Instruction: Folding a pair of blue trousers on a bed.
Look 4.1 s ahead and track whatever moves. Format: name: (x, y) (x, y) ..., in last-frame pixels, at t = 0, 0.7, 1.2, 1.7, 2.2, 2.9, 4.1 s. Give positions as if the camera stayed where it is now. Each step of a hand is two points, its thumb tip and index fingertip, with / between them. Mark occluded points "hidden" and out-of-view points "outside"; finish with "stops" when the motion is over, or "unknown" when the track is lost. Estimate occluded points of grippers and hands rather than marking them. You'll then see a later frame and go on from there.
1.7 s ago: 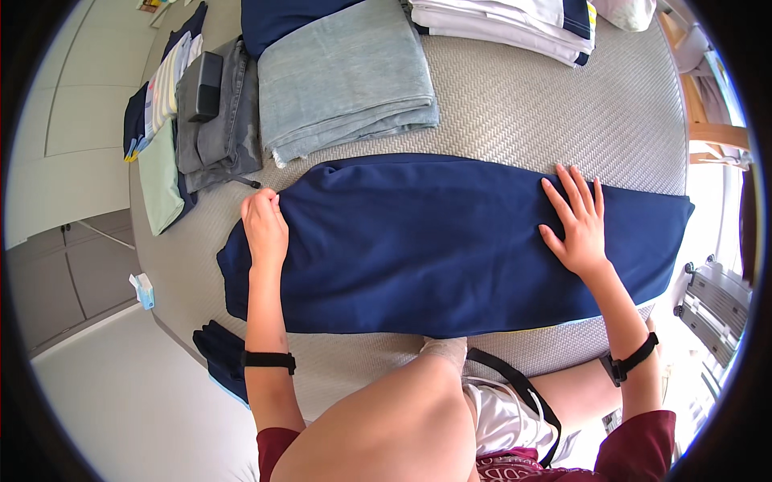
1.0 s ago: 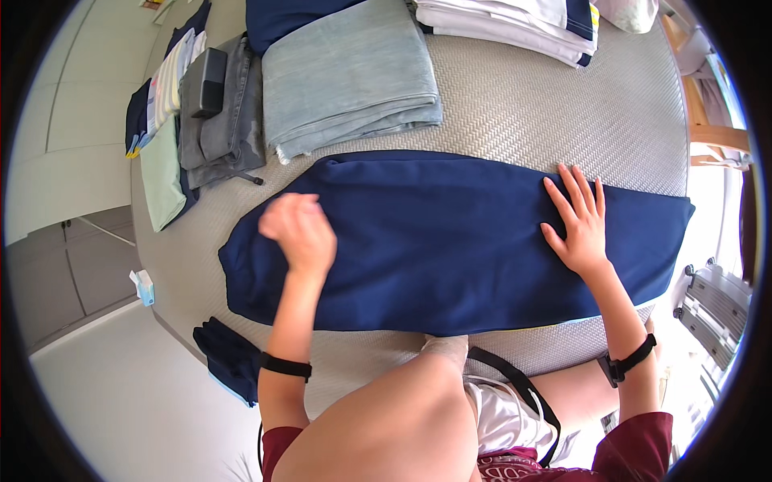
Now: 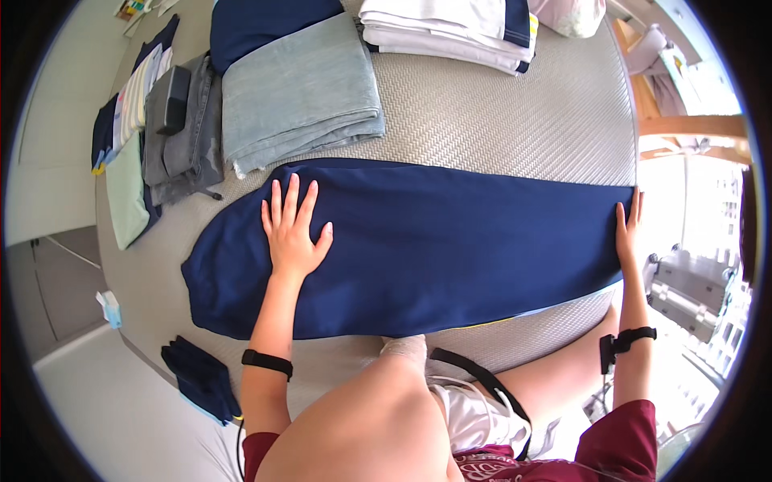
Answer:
navy blue trousers with light blue side stripe: (404, 248) (410, 241) (399, 241) (401, 244) (409, 245) (389, 246) (436, 246)
left hand: (325, 225)/(316, 184) (240, 252)/(217, 234) (215, 317)/(214, 323) (217, 316)/(223, 311) (213, 319)/(224, 301) (201, 336)/(212, 305) (236, 186)/(291, 195)
right hand: (621, 205)/(637, 188) (555, 261)/(570, 221) (439, 335)/(417, 308) (433, 336)/(413, 315) (398, 327)/(379, 298) (342, 312)/(314, 292) (388, 323)/(358, 264)

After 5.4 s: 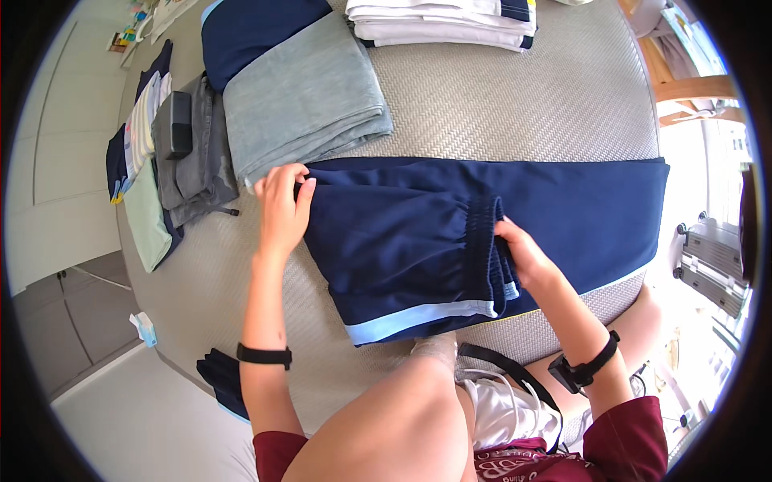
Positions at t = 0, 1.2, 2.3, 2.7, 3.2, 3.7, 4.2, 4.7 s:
navy blue trousers with light blue side stripe: (452, 243) (427, 248) (449, 249) (464, 242) (467, 232) (469, 240) (471, 249) (481, 242)
left hand: (313, 181)/(306, 182) (376, 339)/(368, 337) (346, 350)/(339, 335) (358, 248)/(358, 245) (397, 265)/(399, 262) (457, 351)/(472, 352) (459, 342)/(487, 339) (563, 17)/(582, 29)
right hand: (488, 230)/(471, 218) (321, 193)/(332, 184) (497, 253)/(525, 217) (452, 289)/(494, 233) (472, 291)/(476, 259) (411, 306)/(405, 279) (429, 316)/(424, 275) (458, 288)/(461, 246)

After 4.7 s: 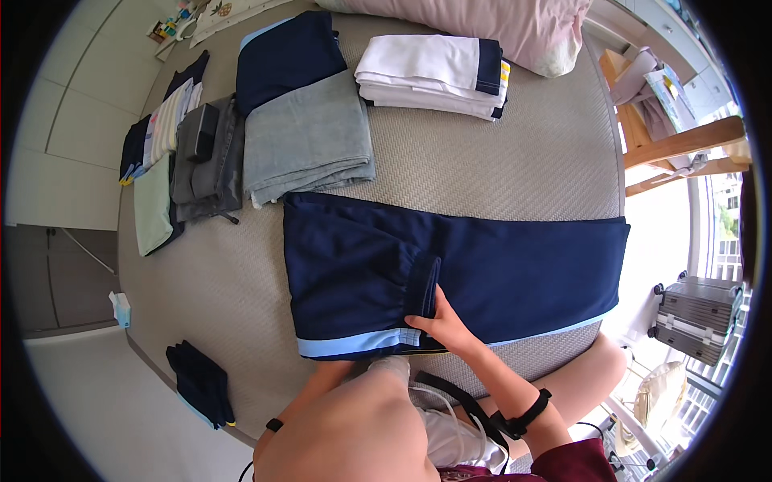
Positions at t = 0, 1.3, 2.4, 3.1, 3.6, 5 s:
navy blue trousers with light blue side stripe: (422, 277) (415, 278) (412, 278) (411, 278) (412, 280) (400, 292)
left hand: (505, 86)/(527, 95) (303, 232)/(297, 233) (295, 226)/(294, 206) (349, 248)/(344, 210) (372, 276)/(372, 242) (261, 297)/(262, 270)
right hand: (408, 319)/(415, 285) (418, 290)/(435, 297) (497, 210)/(502, 207) unknown

